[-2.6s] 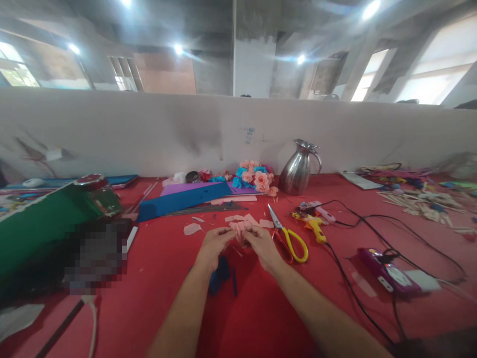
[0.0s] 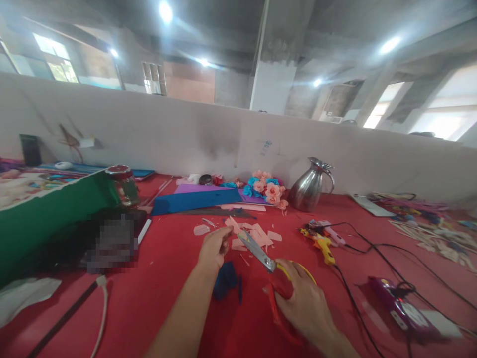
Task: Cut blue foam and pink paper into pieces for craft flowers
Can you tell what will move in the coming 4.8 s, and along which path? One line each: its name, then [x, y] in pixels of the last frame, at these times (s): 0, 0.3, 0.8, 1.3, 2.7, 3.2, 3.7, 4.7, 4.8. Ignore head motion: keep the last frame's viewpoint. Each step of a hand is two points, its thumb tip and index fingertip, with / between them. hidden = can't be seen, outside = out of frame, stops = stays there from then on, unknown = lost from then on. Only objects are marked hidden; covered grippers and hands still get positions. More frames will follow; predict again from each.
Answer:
scissors with yellow and red handles: [277, 271] [274, 271] [270, 266] [269, 265] [268, 268] [267, 270] [266, 272] [296, 254] [296, 253]
small pink paper piece: [233, 225] [236, 226] [238, 226] [240, 226] [240, 225] [240, 227] [240, 228] [239, 234] [239, 234]
left hand: [231, 228]/[231, 229] [234, 228]/[233, 230] [237, 230]/[236, 232] [240, 229]/[237, 233] [241, 228]/[240, 232] [240, 229]/[239, 234] [240, 231]/[239, 236] unknown
right hand: [274, 284]/[276, 262] [269, 282]/[272, 259] [265, 278]/[268, 256] [265, 277]/[267, 256] [263, 277]/[263, 260] [262, 278]/[262, 263] [261, 280]/[260, 267] [294, 263]/[295, 254] [295, 262]/[296, 252]

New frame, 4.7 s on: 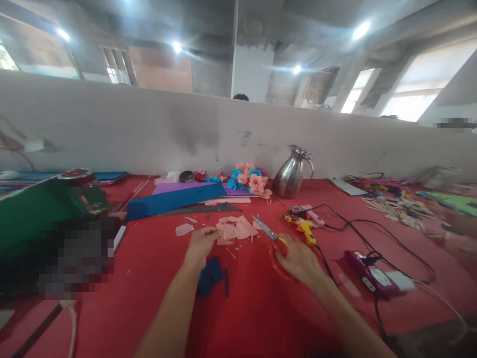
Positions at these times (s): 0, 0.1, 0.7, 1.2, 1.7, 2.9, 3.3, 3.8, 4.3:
small pink paper piece: [223, 230] [223, 230] [229, 230] [240, 228] stops
right hand: [279, 250]/[279, 241] [280, 250]/[281, 239] [228, 235]/[226, 233] [241, 234]/[237, 237] [240, 233]/[240, 239] [243, 232]/[243, 233] [247, 231]/[244, 232] [244, 233]/[241, 234] [245, 228]/[245, 230]

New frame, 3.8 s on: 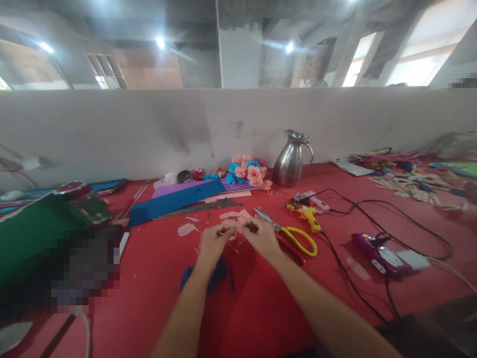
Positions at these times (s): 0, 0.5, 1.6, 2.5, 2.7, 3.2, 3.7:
yellow hot glue gun: [307, 214] [307, 214] [307, 207] [285, 254] [279, 256] [275, 256] [276, 254]
small pink paper piece: [238, 227] [236, 225] [254, 255] [254, 262] stops
left hand: [236, 229]/[236, 227] [231, 224]/[233, 219] [254, 256]/[252, 258] [248, 257]/[251, 255] stops
right hand: [244, 228]/[241, 229] [244, 224]/[244, 225] [307, 212]/[307, 208] [288, 267]/[296, 278] [283, 266]/[294, 281] [276, 265]/[287, 276] [276, 261]/[278, 266]

